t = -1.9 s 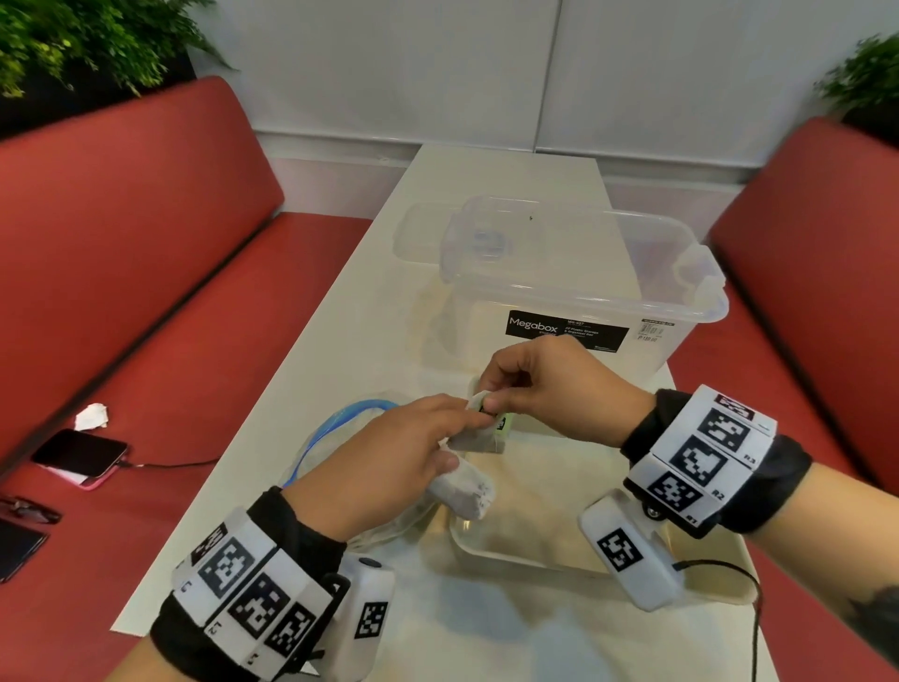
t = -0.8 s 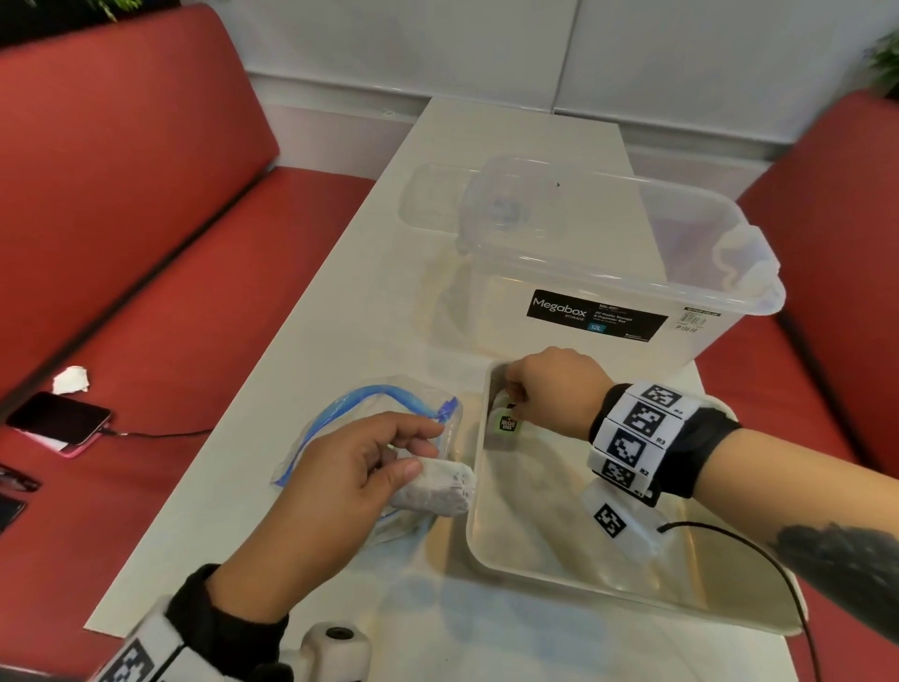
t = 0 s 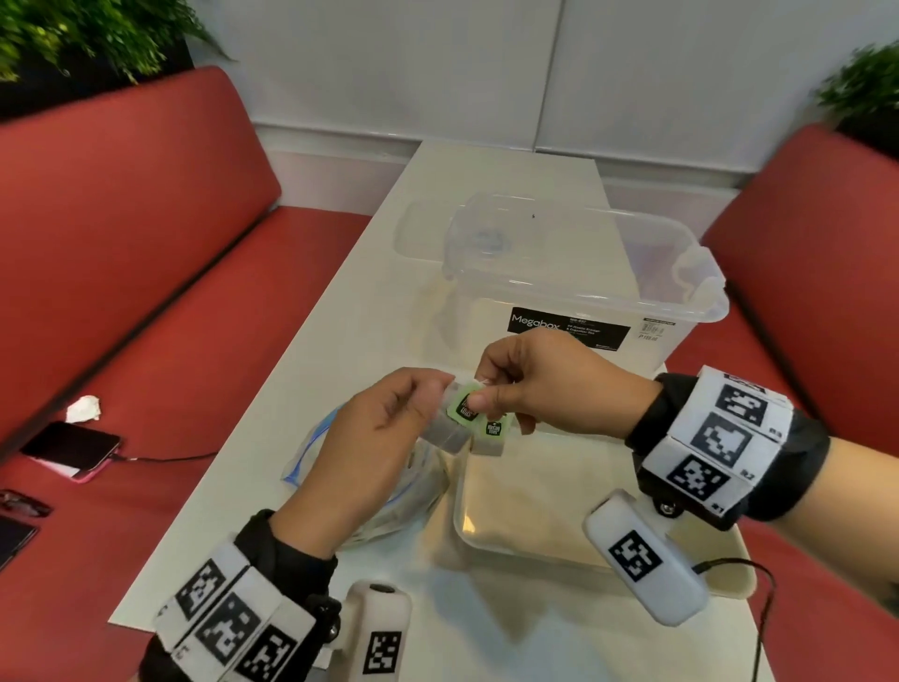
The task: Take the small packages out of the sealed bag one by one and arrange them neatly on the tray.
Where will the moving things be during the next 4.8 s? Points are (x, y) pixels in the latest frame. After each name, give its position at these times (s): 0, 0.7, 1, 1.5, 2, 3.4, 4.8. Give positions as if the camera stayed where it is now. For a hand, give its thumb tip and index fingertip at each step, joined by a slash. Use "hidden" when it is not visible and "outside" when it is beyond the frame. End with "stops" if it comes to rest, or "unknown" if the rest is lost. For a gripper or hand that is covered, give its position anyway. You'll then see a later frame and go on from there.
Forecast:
tea bag with green tag: (452, 416) (478, 406) (483, 419) (516, 426) (487, 440) stops
left hand: (441, 380)/(465, 385) (485, 403)/(486, 396) (484, 430)/(480, 387) (489, 537)/(501, 509) (491, 545)/(497, 531) (362, 428)/(392, 406) (358, 429)/(343, 427)
right hand: (461, 403)/(486, 399) (474, 384)/(484, 385) (478, 402)/(490, 397) (521, 411)/(519, 406) (496, 419)/(493, 422) (501, 465)/(482, 456) (471, 463)/(453, 438)

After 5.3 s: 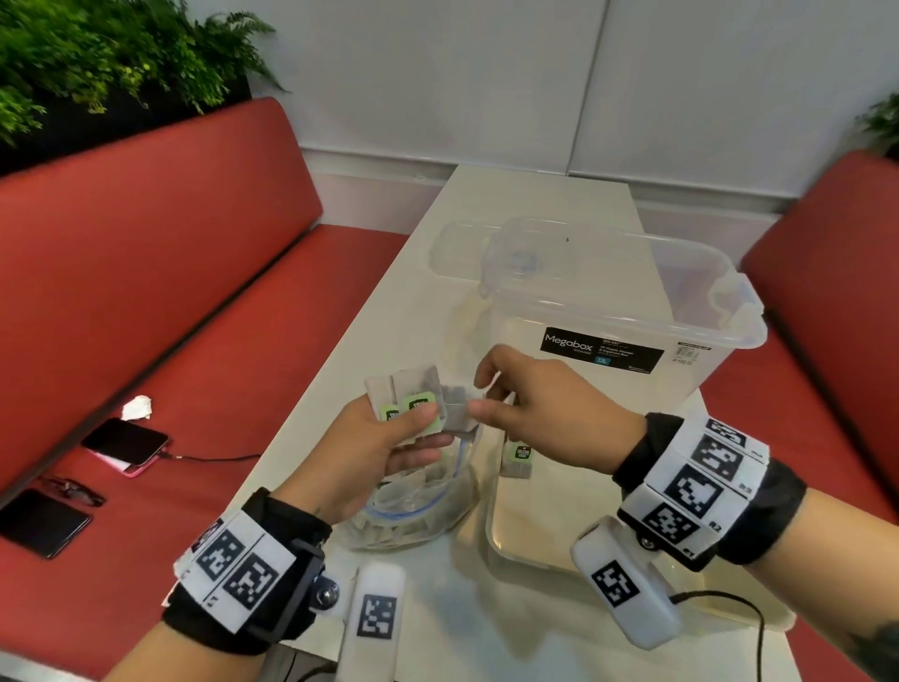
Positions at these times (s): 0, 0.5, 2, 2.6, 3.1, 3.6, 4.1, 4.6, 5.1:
bunch of tea bags: (414, 406) (450, 417) (520, 478) (500, 535) (499, 537) (499, 532) (500, 533) (503, 533) (484, 460)
tea bag with green tag: hidden hidden (599, 403) (570, 414) (564, 429) (563, 430) (561, 431) (563, 431) (569, 430)
left hand: (435, 403)/(447, 391) (457, 403)/(490, 404) (544, 479)/(554, 439) (514, 539)/(540, 504) (513, 537)/(535, 492) (517, 536)/(536, 489) (516, 536)/(537, 490) (517, 537)/(541, 501) (505, 462)/(504, 445)
right hand: (462, 405)/(473, 388) (496, 405)/(488, 397) (601, 399)/(599, 391) (580, 399)/(576, 397) (568, 416)/(556, 389) (562, 414)/(554, 390) (563, 421)/(556, 392) (566, 427)/(556, 394) (544, 398)/(540, 372)

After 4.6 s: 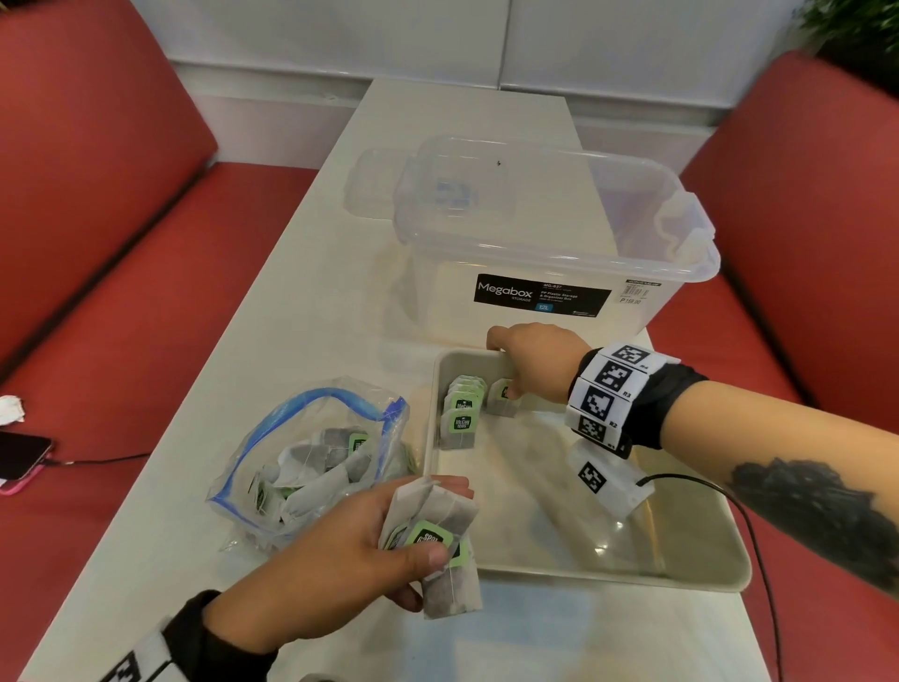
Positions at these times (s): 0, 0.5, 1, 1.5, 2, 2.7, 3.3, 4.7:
bunch of tea bags: (433, 544) (405, 456) (399, 428) (385, 415) (423, 436) (421, 501) (414, 517) (379, 451)
tea bag with green tag: hidden hidden (457, 446) (469, 383) (465, 379) (505, 405) (499, 404) hidden
left hand: (450, 547)/(476, 496) (429, 459)/(430, 431) (440, 430)/(438, 396) (410, 419)/(425, 384) (451, 447)/(462, 396) (447, 518)/(464, 480) (443, 555)/(468, 492) (427, 473)/(423, 434)
right hand: (508, 387)/(495, 350) (478, 362)/(472, 330) (446, 451)/(407, 381) (470, 365)/(467, 365) (477, 369)/(485, 364) (522, 385)/(510, 389) (511, 374)/(508, 377) (415, 443)/(409, 399)

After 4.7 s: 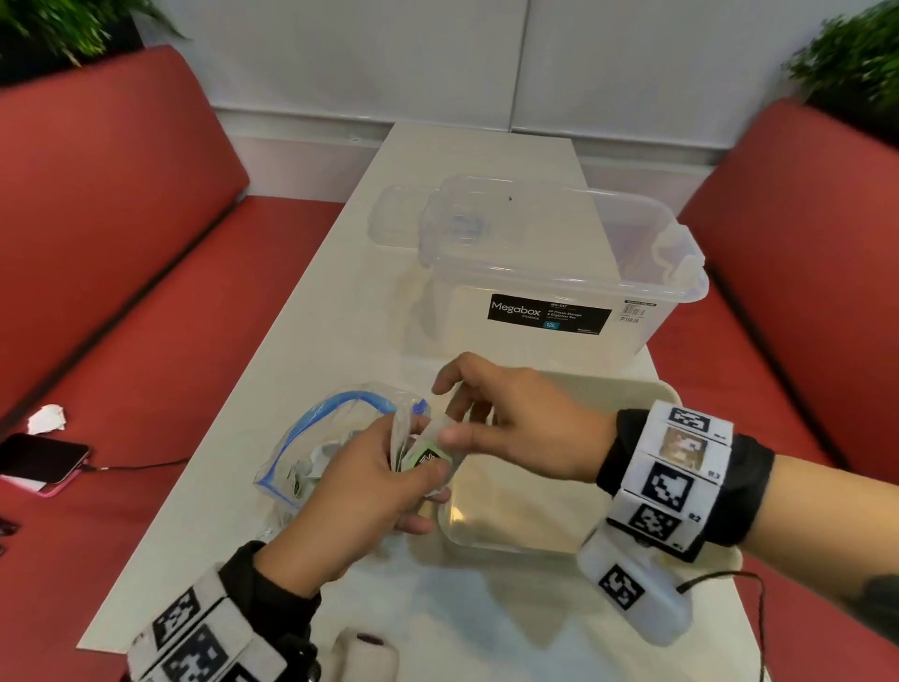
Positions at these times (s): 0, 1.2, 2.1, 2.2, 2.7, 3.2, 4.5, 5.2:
tea bag with green tag: (433, 450) (484, 410) (518, 418) stops
tea bag with green tag: hidden (418, 398) (403, 445) (401, 452) (399, 464) (423, 465) (501, 403) (501, 397)
left hand: (449, 459)/(445, 427) (467, 422)/(456, 398) (450, 452)/(446, 449) (451, 458)/(446, 457) (446, 471)/(442, 464) (446, 489)/(437, 455) (502, 414)/(513, 393) (515, 399)/(525, 395)
right hand: (439, 432)/(434, 395) (491, 398)/(493, 390) (527, 402)/(517, 406) (524, 399)/(518, 406) (521, 393)/(515, 397) (514, 385)/(500, 380) (511, 383)/(525, 379) (509, 386)/(518, 381)

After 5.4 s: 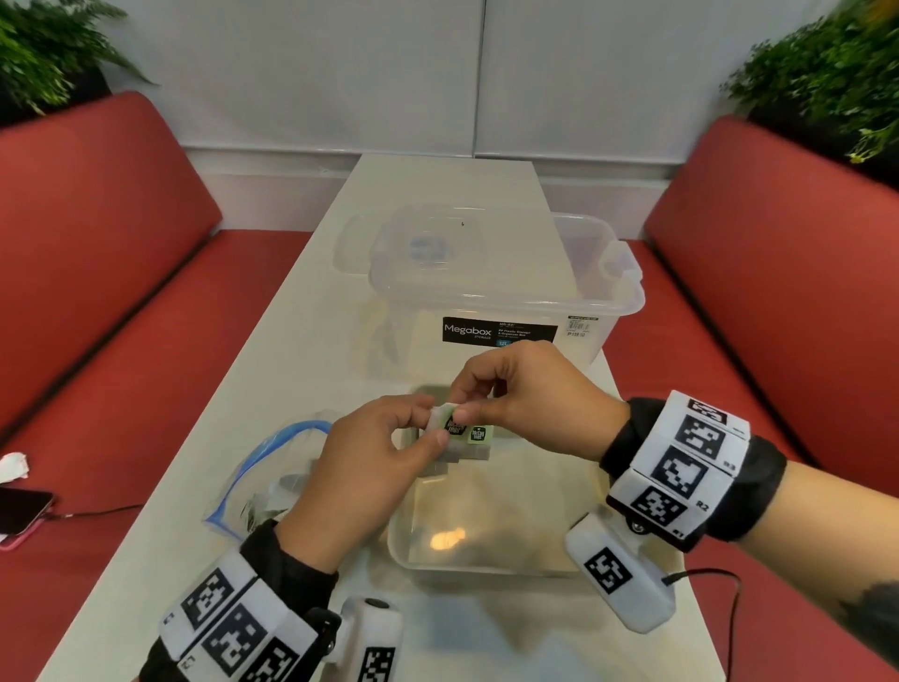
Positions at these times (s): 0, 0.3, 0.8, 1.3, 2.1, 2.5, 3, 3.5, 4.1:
tea bag with green tag: (448, 429) (478, 432) (475, 447) stops
tea bag with green tag: hidden hidden hidden hidden hidden hidden hidden (282, 469) (362, 441)
left hand: (451, 430)/(454, 424) (430, 484)/(430, 456) (438, 552)/(432, 514) (437, 557)/(434, 525) (434, 554)/(431, 523) (434, 556)/(432, 530) (306, 482)/(320, 463) (275, 429)/(289, 412) (309, 386)/(362, 420)
right hand: (447, 416)/(448, 409) (485, 415)/(479, 408) (478, 426)/(473, 427) (485, 463)/(471, 455) (485, 476)/(455, 460) (488, 483)/(462, 469) (456, 460)/(444, 452) (420, 455)/(407, 445) (360, 414)/(364, 410)

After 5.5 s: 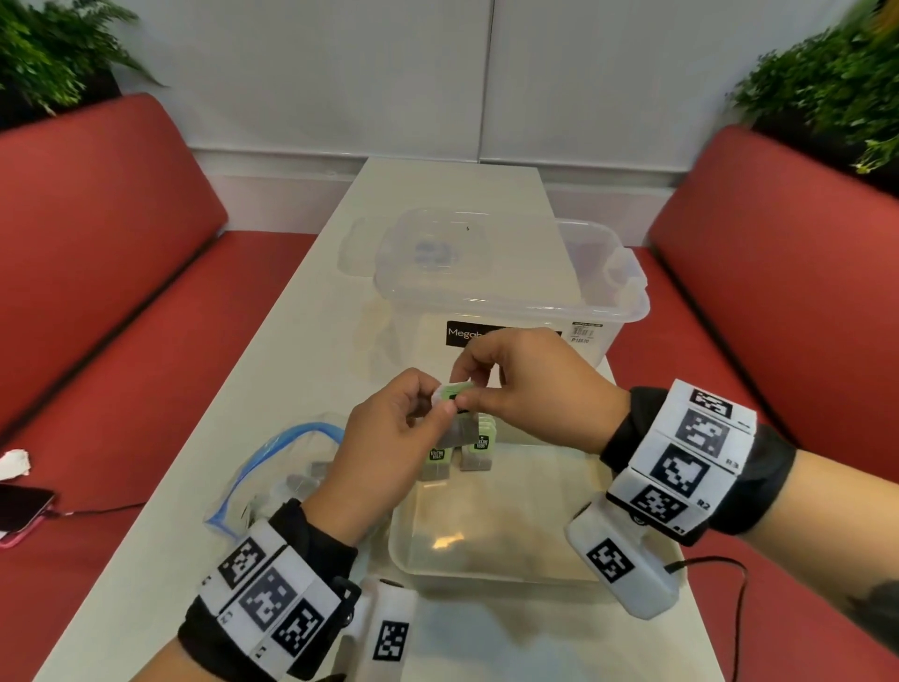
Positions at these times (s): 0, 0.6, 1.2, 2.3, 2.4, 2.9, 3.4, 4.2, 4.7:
tea bag with green tag: (454, 412) (477, 452) (473, 457) stops
tea bag with green tag: hidden hidden hidden hidden hidden hidden (248, 529) (261, 471) (288, 466)
clear zip bag with blue seal: (284, 482) (284, 482) (284, 482) (300, 520) (282, 541) (287, 537) (266, 538) (255, 563) (255, 563)
left hand: (454, 398)/(456, 404) (426, 502)/(426, 488) (432, 561)/(435, 515) (246, 550)/(259, 484) (237, 565)/(259, 492) (216, 588)/(247, 499) (205, 542)/(227, 488) (247, 487)/(250, 449) (253, 461)/(264, 444)
right hand: (447, 394)/(451, 386) (483, 438)/(481, 435) (481, 440)/(479, 441) (313, 485)/(305, 488) (311, 508)/(289, 506) (239, 578)/(217, 562) (261, 523)/(234, 522) (267, 501)/(246, 436) (293, 466)/(270, 451)

